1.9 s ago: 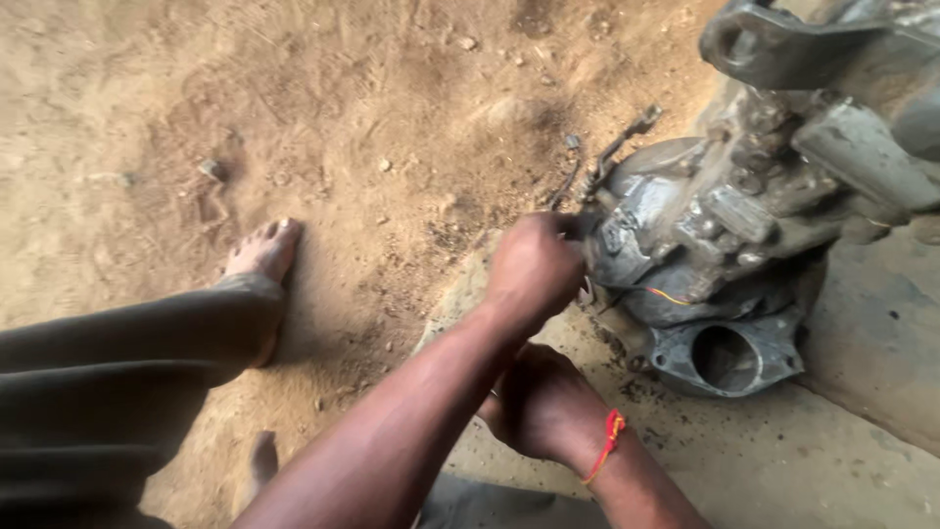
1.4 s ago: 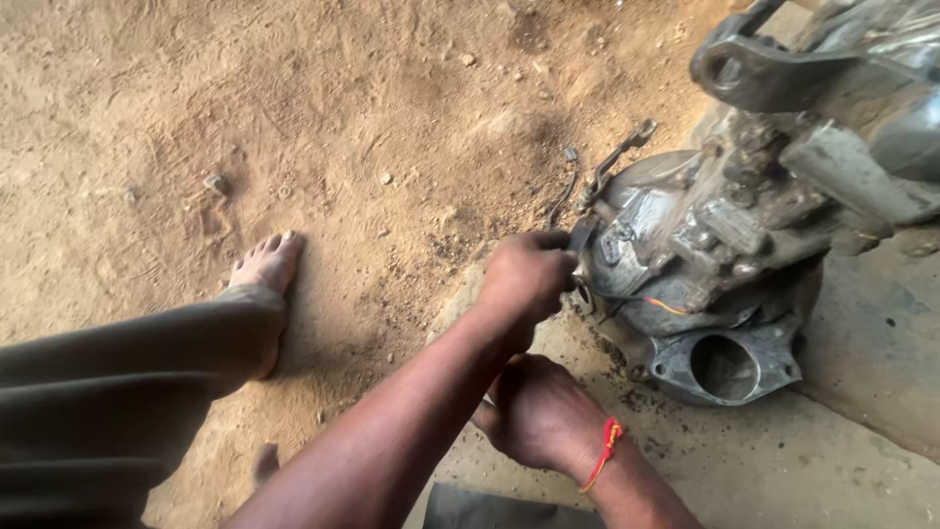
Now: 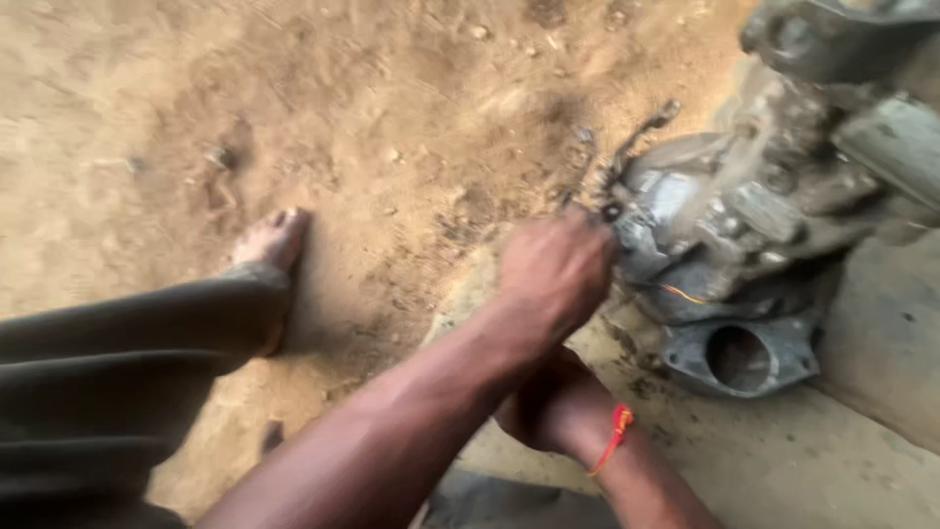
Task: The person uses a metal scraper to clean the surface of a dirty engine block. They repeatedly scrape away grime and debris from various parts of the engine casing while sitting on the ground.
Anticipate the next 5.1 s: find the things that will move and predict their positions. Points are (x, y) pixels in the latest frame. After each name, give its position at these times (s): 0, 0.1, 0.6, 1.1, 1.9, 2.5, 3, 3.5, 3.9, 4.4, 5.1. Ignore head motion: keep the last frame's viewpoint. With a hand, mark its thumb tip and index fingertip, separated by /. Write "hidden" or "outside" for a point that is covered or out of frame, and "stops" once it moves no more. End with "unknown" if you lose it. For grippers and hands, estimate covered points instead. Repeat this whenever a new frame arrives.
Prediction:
flat metal scraper blade: (602, 217) (608, 218) (576, 238) (550, 256) (576, 242) (574, 230) (606, 213) (552, 182) (615, 147) (608, 165) (610, 163)
left hand: (589, 254)/(580, 266) (591, 248)/(581, 263) (598, 240)/(586, 268) (544, 267)/(546, 257) (569, 243)/(576, 243) (580, 231)/(578, 251) (590, 223)/(614, 222) (555, 180)/(553, 175) (623, 169)/(590, 186) (615, 176)/(589, 200) (630, 182)/(599, 209)
right hand: (510, 388)/(498, 380) (501, 385)/(489, 377) (487, 394)/(476, 382) (467, 409)/(471, 361) (468, 418)/(463, 371) (470, 420)/(472, 379) (467, 407)/(468, 354) (465, 383)/(466, 342) (770, 307)/(843, 311) (714, 259)/outside (770, 240)/(877, 183)

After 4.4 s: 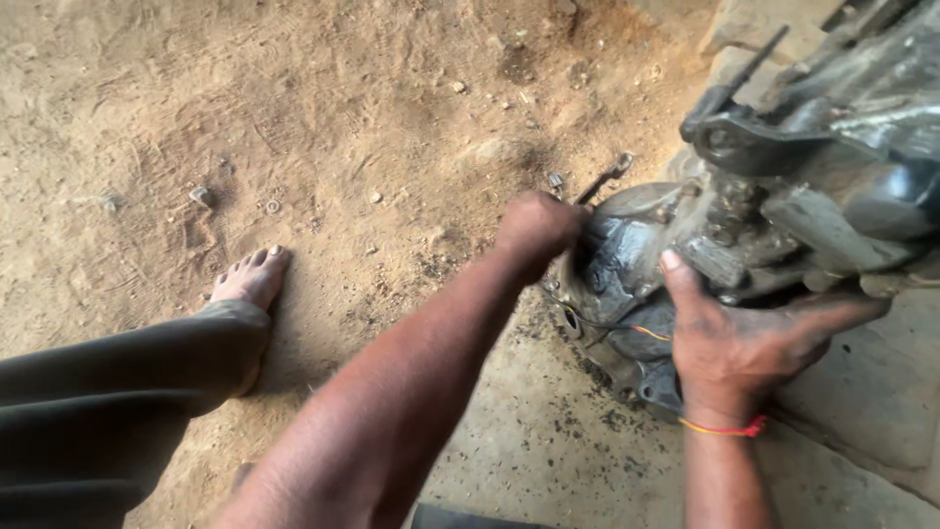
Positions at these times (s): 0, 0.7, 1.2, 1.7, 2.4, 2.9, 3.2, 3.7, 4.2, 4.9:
flat metal scraper blade: (583, 201) (585, 200) (584, 204) (579, 211) (570, 312) (556, 294) (652, 292) (628, 276) (619, 278) (616, 302)
left hand: (589, 212)/(565, 232) (603, 219)/(574, 242) (591, 226)/(579, 241) (590, 222)/(576, 249) (561, 307)/(572, 306) (548, 296)/(545, 294) (617, 333)/(631, 284) (619, 283)/(596, 298) (605, 284)/(642, 260) (593, 318)/(624, 286)
right hand: (678, 291)/(873, 316) (724, 277)/(809, 232) (693, 270)/(868, 227) (700, 268)/(862, 222) (648, 311)/(656, 308) (578, 358)/(552, 355) (484, 377)/(491, 358) (474, 386)/(492, 339) (488, 381)/(486, 369) (491, 381)/(488, 345)

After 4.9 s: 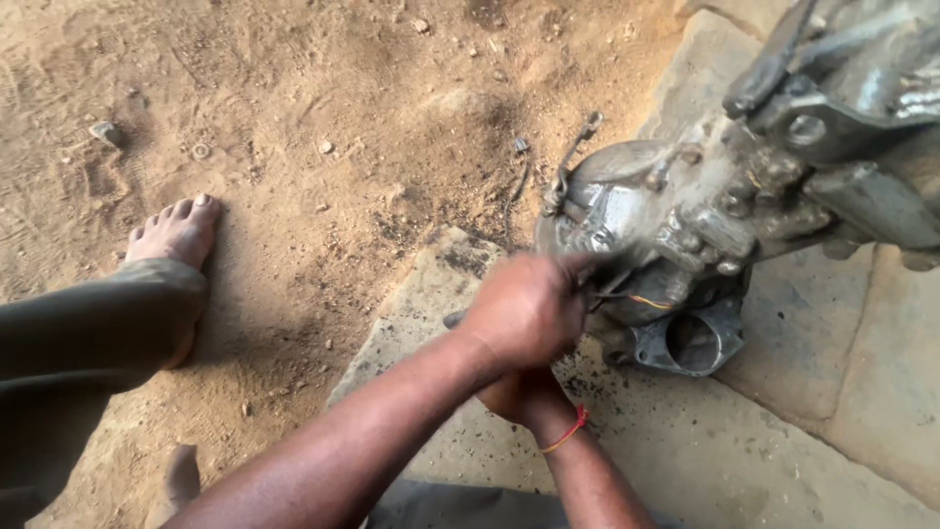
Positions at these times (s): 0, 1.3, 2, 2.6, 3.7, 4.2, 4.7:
flat metal scraper blade: (605, 275) (614, 290) (612, 289) (607, 293) (611, 290) (586, 311) (602, 304)
left hand: (583, 290)/(612, 259) (600, 308)/(592, 290) (609, 308)/(596, 293) (595, 321)/(581, 300) (609, 307)/(602, 277) (586, 326)/(569, 312) (611, 315)/(597, 289)
right hand: (464, 353)/(461, 316) (611, 289)/(600, 292) (621, 286)/(599, 302) (610, 297)/(602, 301) (620, 293)/(598, 300) (588, 319)/(582, 306) (613, 300)/(604, 312)

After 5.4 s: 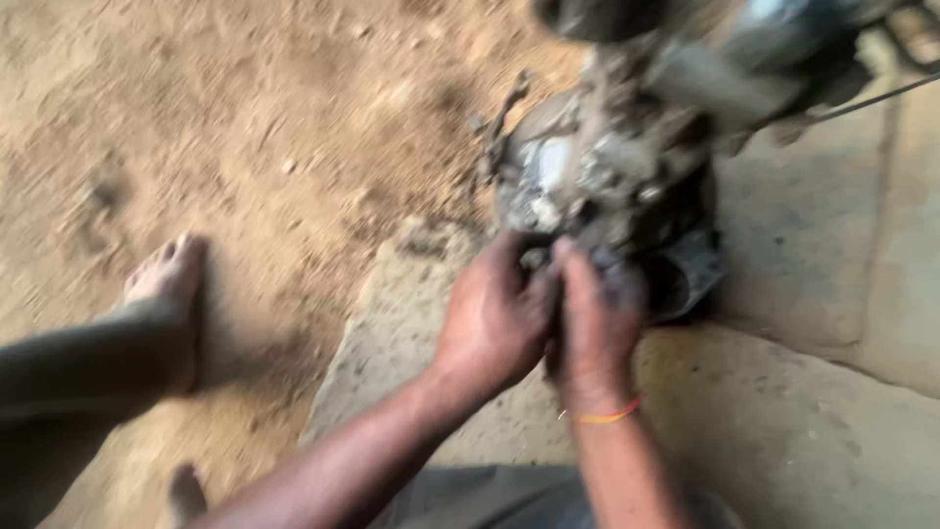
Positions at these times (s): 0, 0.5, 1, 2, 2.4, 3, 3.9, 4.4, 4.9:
flat metal scraper blade: (555, 253) (560, 248) (563, 245) (568, 276) (572, 277) (556, 258) (565, 263) (579, 283) (581, 282)
left hand: (549, 271)/(544, 251) (555, 267)/(551, 243) (562, 275)/(560, 220) outside (733, 0)/outside (483, 240)/(514, 154) (487, 254)/(528, 172) (481, 224)/(515, 180) (484, 236)/(509, 192)
right hand: (568, 246)/(568, 265) (567, 246)/(562, 261) (565, 248)/(552, 236) (578, 231)/(555, 234) (583, 222)/(559, 219) (574, 205)/(550, 210) (582, 204)/(560, 221) (583, 218)/(568, 235) (583, 222)/(567, 239)

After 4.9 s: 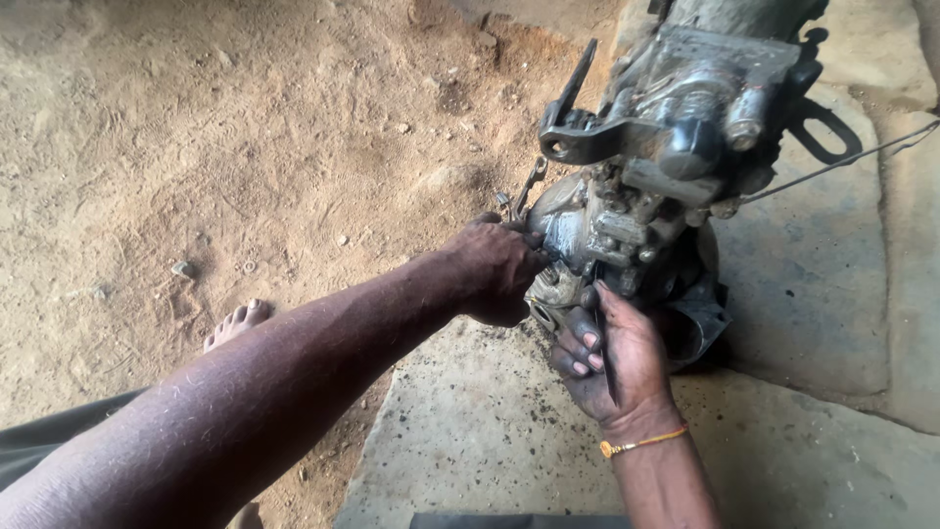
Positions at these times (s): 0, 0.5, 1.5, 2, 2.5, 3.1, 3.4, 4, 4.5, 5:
flat metal scraper blade: (604, 338) (573, 341) (564, 333) (580, 332) (579, 321) (568, 333) (576, 340) (546, 321) stops
left hand: (518, 298)/(539, 259) (525, 307)/(551, 257) (528, 312)/(550, 246) (524, 316)/(548, 245) (521, 312)/(546, 241) (519, 308)/(544, 241) (520, 315)/(545, 242) (541, 303)/(551, 247) (522, 311)/(553, 242) (519, 308)/(549, 239)
right hand: (604, 285)/(589, 301) (590, 291)/(575, 300) (589, 288)/(569, 292) (634, 278)/(610, 275) (624, 270)/(590, 288) (590, 286)/(574, 290) (580, 284)/(567, 292) (568, 267)/(557, 254) (570, 267)/(559, 257) (581, 269)/(571, 255)

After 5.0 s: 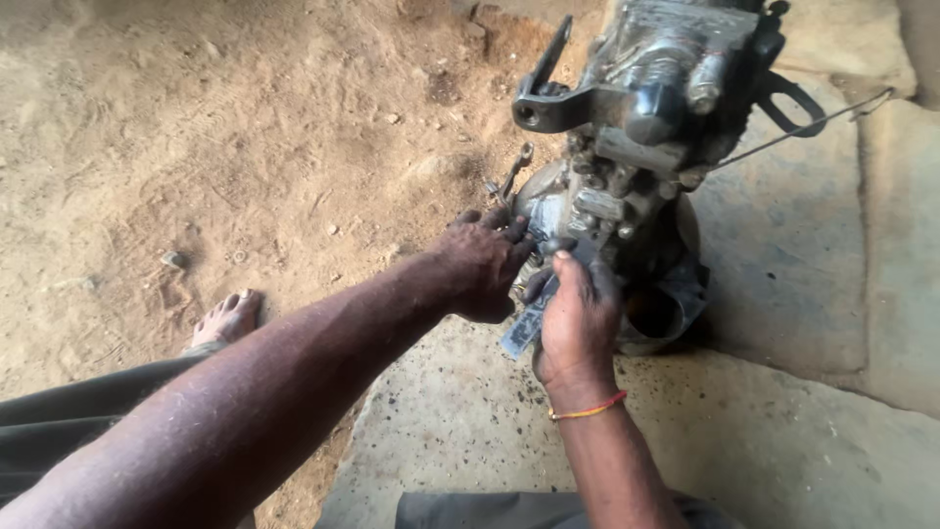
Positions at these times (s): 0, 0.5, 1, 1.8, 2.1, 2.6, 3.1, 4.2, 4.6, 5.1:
flat metal scraper blade: (536, 304) (540, 307) (515, 305) (563, 307) (575, 320) (573, 308) (594, 320) (545, 309) (582, 276) (618, 315)
right hand: (563, 254)/(553, 241) (560, 258)/(555, 242) (527, 257)/(518, 254) (568, 246)/(542, 251) (596, 267)/(572, 269) (570, 243)/(554, 258) (589, 258)/(574, 255) (555, 251)/(535, 254) (569, 240)/(560, 246) (632, 248)/(602, 254)

